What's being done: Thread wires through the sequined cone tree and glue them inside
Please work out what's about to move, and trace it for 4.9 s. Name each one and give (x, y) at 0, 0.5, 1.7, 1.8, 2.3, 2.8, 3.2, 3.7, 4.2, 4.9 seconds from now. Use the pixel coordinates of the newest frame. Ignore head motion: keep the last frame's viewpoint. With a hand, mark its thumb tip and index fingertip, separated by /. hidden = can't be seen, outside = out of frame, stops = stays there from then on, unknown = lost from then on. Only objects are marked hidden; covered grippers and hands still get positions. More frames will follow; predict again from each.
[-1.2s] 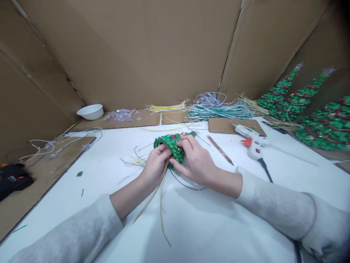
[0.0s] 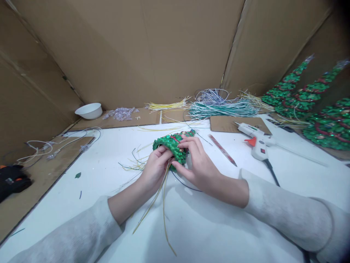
green cone tree with wires: (174, 147) (174, 146) (173, 150) (172, 149) (173, 148) (172, 149) (171, 150) (176, 151) (177, 150) (180, 153)
left hand: (178, 151)/(179, 147) (171, 150)/(175, 151) (178, 155)/(177, 163) (178, 156)/(177, 162) (172, 163)/(177, 159) (169, 171)/(176, 160) (173, 171)/(182, 166) (168, 162)/(175, 149) (183, 158)/(183, 154) (191, 165)/(180, 154)
right hand: (175, 161)/(177, 149) (179, 160)/(180, 150) (183, 164)/(179, 155) (182, 164)/(178, 154) (182, 163)/(180, 153) (176, 165)/(179, 151) (179, 162)/(176, 157) (180, 170)/(178, 169) (179, 171)/(179, 170) (181, 181)/(172, 166)

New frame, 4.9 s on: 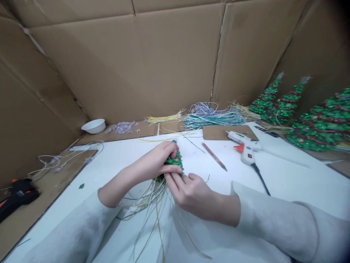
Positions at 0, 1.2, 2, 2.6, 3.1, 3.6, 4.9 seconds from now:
green cone tree with wires: (173, 160) (169, 148) hidden hidden (175, 154) stops
white hot glue gun: (246, 144) (246, 144) (247, 145) (249, 144) (255, 131) (237, 140) (225, 170)
left hand: (183, 169)/(173, 160) (159, 131)/(158, 139) unknown
right hand: (174, 185)/(167, 172) (178, 171)/(165, 158) (238, 150)/(261, 161) (243, 148)/(254, 157) (246, 146)/(248, 139) (230, 159)/(229, 148) (221, 185)/(210, 180)

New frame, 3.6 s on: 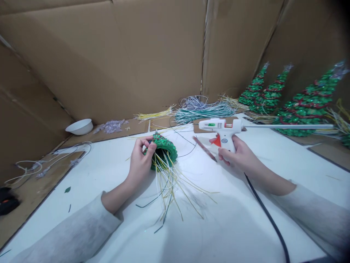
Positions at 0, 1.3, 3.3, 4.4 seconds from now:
white hot glue gun: (224, 131) (211, 162) (184, 153) (204, 159)
left hand: (154, 142)/(150, 148) (151, 150)/(150, 150) (162, 155)/(157, 154) (153, 147)/(151, 149)
right hand: (218, 150)/(217, 140) (208, 175)/(199, 172) (176, 164)/(172, 157) (205, 161)/(190, 162)

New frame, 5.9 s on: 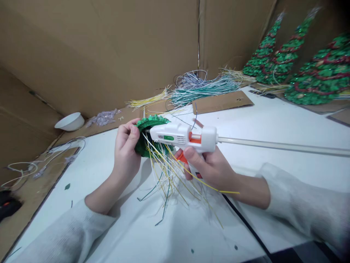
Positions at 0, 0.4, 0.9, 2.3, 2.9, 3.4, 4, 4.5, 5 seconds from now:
white hot glue gun: (186, 139) (185, 138) (187, 138) (186, 137) (186, 137) (186, 137) (186, 137) (208, 131) (247, 99)
left hand: (135, 126)/(139, 129) (135, 126)/(139, 129) (132, 126)/(138, 130) (133, 126)/(140, 126) (132, 126)/(140, 126) (133, 126)/(140, 126) (131, 125)/(137, 127) (125, 123)/(133, 126) (121, 123)/(131, 124)
right hand: (183, 151)/(185, 171) (182, 151)/(185, 170) (183, 149)/(181, 161) (179, 149)/(184, 161) (179, 148)/(184, 161) (179, 147)/(184, 160) (181, 148)/(181, 162) (205, 138)/(195, 147) (242, 93)/(235, 108)

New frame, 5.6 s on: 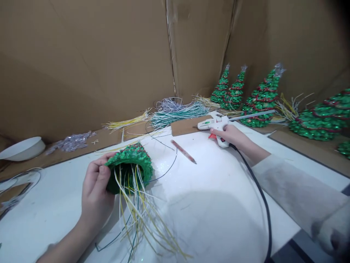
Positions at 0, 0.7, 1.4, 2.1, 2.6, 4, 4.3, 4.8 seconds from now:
white hot glue gun: (217, 125) (219, 135) (217, 142) stops
flat reddish metal file: (184, 152) (184, 152) (182, 151) (150, 166) (128, 172) (129, 171) (128, 171) (129, 174)
left hand: (106, 165)/(112, 161) (106, 166)/(111, 161) (103, 167)/(110, 164) (96, 164)/(105, 167) (97, 165)/(107, 169) (98, 168)/(110, 164) (99, 168)/(110, 162) (102, 170)/(112, 164)
right hand: (210, 131)/(216, 137) (216, 135)/(228, 142) (181, 155)/(189, 153) (163, 169)/(168, 177) (139, 175)/(141, 182) (147, 175)/(144, 173) (146, 175)/(143, 174) (149, 177)/(143, 181)

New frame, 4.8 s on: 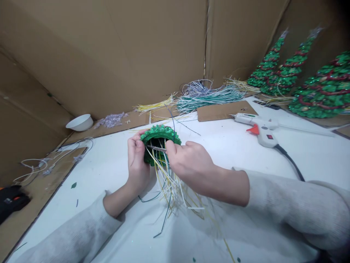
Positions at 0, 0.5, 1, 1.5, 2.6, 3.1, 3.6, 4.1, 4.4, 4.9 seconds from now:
right hand: (178, 153)/(171, 156) (177, 151)/(172, 157) (172, 150)/(170, 155) (178, 151)/(171, 153) (171, 153)/(166, 152) (171, 155)/(167, 155) (170, 157)/(165, 155) (172, 155)/(166, 157) (170, 155)/(167, 157) (170, 160)/(166, 161)

